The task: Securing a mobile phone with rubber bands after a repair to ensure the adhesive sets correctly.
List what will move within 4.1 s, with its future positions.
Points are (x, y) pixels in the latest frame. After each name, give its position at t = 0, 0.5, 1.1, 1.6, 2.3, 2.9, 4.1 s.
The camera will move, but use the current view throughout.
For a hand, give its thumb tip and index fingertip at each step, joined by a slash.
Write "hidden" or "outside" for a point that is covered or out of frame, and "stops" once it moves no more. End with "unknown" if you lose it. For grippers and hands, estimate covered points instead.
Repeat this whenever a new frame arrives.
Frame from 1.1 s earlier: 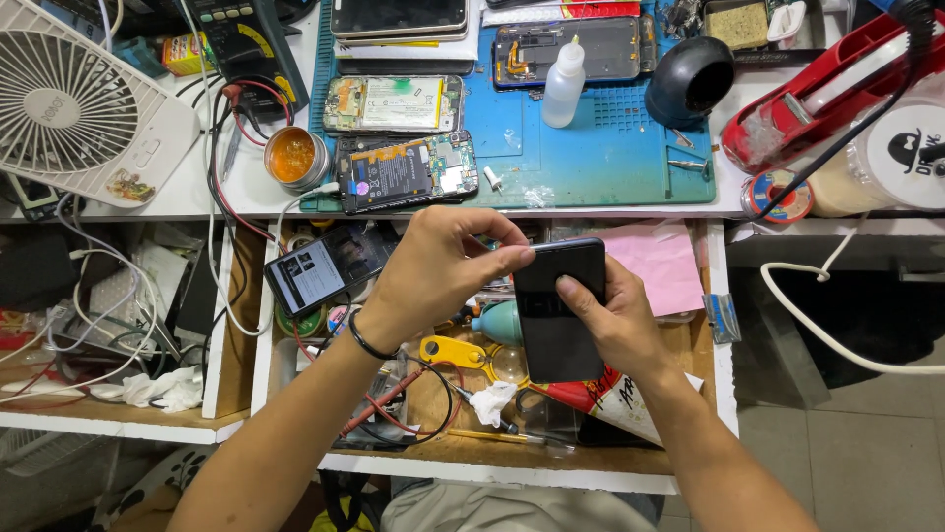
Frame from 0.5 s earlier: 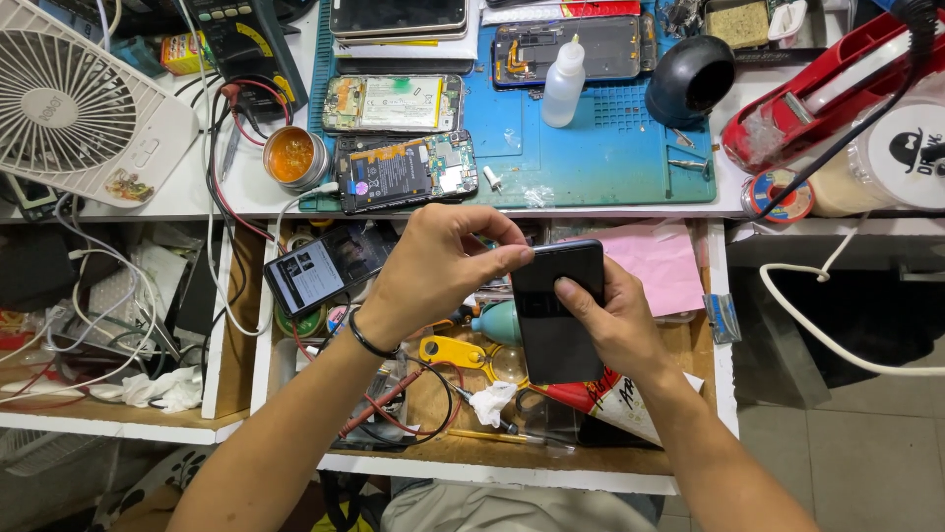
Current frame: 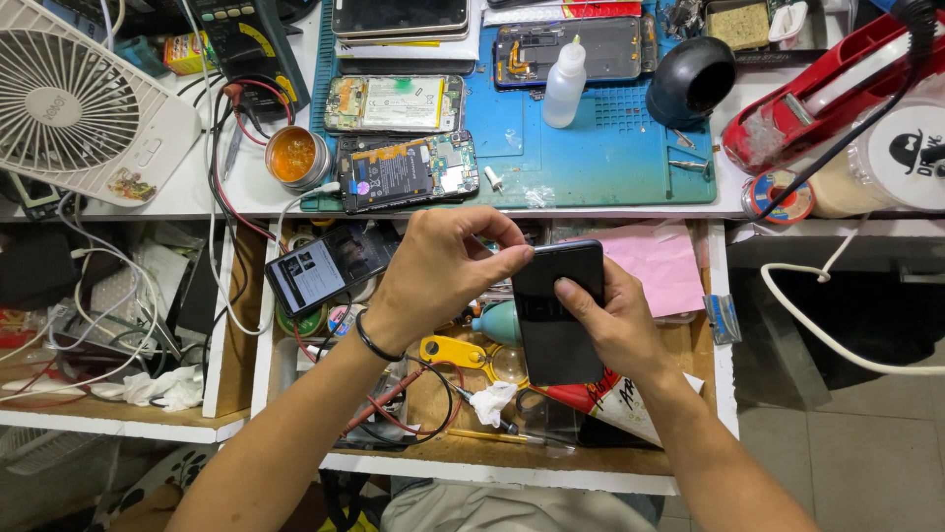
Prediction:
black smartphone: (561, 313) (558, 316) (559, 315) (560, 316) (559, 319) (557, 322) (552, 335)
left hand: (527, 254)/(527, 251) (518, 247)/(520, 251) (527, 256)/(527, 257) (535, 262)/(530, 255) (529, 264)/(528, 254) (524, 252)/(526, 255) (518, 294)/(541, 249)
right hand: (556, 280)/(555, 280) (558, 284)/(557, 282) (557, 281)/(556, 284) (555, 282)/(557, 285) (557, 286)/(557, 288) (556, 290)/(554, 292) (560, 298)/(557, 302)

